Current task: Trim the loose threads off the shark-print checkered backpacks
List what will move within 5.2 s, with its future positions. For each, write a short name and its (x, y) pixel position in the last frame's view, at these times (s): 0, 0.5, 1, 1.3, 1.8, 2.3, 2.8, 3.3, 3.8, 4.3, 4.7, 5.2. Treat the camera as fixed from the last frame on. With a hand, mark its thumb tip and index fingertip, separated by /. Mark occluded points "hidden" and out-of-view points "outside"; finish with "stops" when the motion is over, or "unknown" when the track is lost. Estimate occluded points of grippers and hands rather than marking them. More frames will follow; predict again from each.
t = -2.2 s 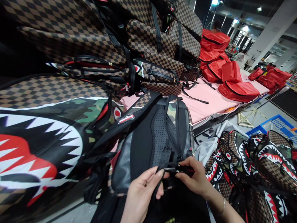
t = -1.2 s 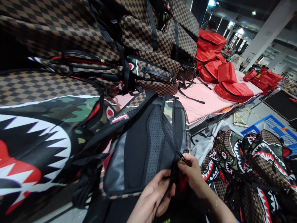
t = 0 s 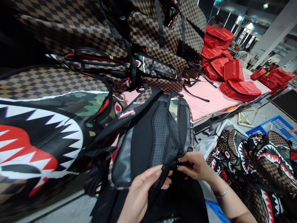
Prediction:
shark-print checkered backpack with red lining: (153, 138) (155, 137) (154, 143) (155, 143) (156, 145) (155, 137) (154, 126) (163, 119) (166, 117) (168, 115) (164, 116) (163, 114)
small black thread snips: (178, 164) (177, 163) (177, 160) (172, 162) (166, 167) (181, 137) (190, 119) (193, 112) (187, 107) (187, 106) (191, 107) (187, 107)
left hand: (164, 169)/(168, 166) (161, 169)/(165, 169) (174, 135)/(168, 137) (152, 124)/(153, 126) (180, 130)/(175, 136) (161, 117)/(159, 114) (179, 109)/(181, 109) (185, 102)/(183, 105) (186, 100)/(183, 102) (188, 93)/(185, 98) (186, 104)/(185, 104) (183, 96)/(181, 99)
right hand: (179, 170)/(178, 165) (182, 165)/(181, 163) (174, 164)/(174, 151) (173, 165)/(171, 152) (170, 173)/(168, 154) (184, 145)/(181, 144) (190, 118)/(187, 117) (193, 114)/(192, 113) (187, 109)/(187, 109) (189, 108)/(188, 110) (193, 107)/(190, 110) (187, 107)/(186, 107)

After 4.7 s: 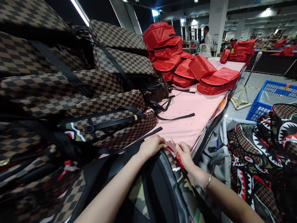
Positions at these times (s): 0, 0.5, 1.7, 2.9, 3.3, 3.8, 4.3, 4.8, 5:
small black thread snips: (174, 145) (169, 148) (170, 143) hidden hidden hidden hidden hidden hidden
left hand: (166, 145)/(166, 145) (156, 137)/(156, 142) (160, 144)/(159, 148) unknown
right hand: (177, 145)/(176, 150) (168, 150)/(168, 150) (173, 145)/(172, 147) unknown

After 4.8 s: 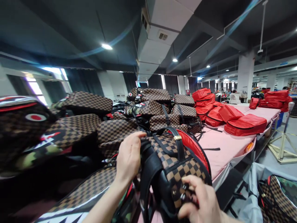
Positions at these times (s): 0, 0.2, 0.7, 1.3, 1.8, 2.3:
shark-print checkered backpack with red lining: (171, 180) (170, 179) (169, 174) (174, 169) (174, 171) (175, 171)
small black thread snips: (185, 192) (179, 197) (196, 135) (193, 139) (181, 142) (178, 141)
left hand: (139, 141)/(148, 139) (135, 140)/(144, 139) (157, 172)/(155, 158) (162, 143)/(168, 141) (160, 145)/(161, 146) (162, 143)/(166, 138)
right hand: (180, 206)/(185, 177) (169, 209)/(181, 168) (192, 134)/(191, 132) (191, 140)/(188, 139) (181, 144)/(181, 142) (174, 145)/(176, 143)

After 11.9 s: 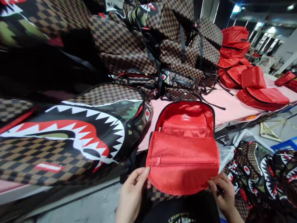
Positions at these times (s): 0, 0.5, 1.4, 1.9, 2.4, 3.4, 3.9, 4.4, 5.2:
shark-print checkered backpack with red lining: (182, 149) (184, 148) (183, 147) (181, 145) (180, 146) (178, 148) (182, 141) (181, 138) (175, 139)
small black thread snips: (219, 189) (225, 170) (220, 174) (216, 180) hidden hidden (207, 141) (208, 128) (197, 127)
left hand: (150, 169)/(149, 170) (156, 168)/(156, 171) (155, 154)/(154, 157) (161, 134)/(162, 128) (195, 147)/(187, 152) (194, 155)/(185, 160) (178, 112)/(179, 116) (191, 124)/(190, 124) (189, 128)/(190, 125)
right hand: (211, 181)/(210, 186) (214, 168)/(217, 167) (212, 172)/(212, 172) (208, 181)/(205, 176) (212, 199)/(214, 204) (221, 110)/(216, 102) (211, 131)/(204, 123) (202, 126)/(199, 119) (196, 120)/(194, 125)

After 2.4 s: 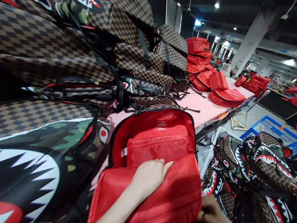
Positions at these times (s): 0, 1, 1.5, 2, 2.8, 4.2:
shark-print checkered backpack with red lining: (153, 167) (149, 171) (151, 162) (149, 160) (143, 162) (130, 162)
small black thread snips: hidden hidden (181, 153) (180, 139) (168, 141) (153, 119)
left hand: (170, 162)/(162, 170) (170, 173)/(161, 182) (143, 129)/(146, 133) (160, 140)/(161, 138) (159, 145)/(160, 140) (121, 131)/(126, 125)
right hand: (195, 216)/(199, 220) (193, 116)/(187, 109) (184, 140)/(175, 135) (173, 138)/(168, 132) (166, 133)/(165, 139) (155, 120)/(149, 110)

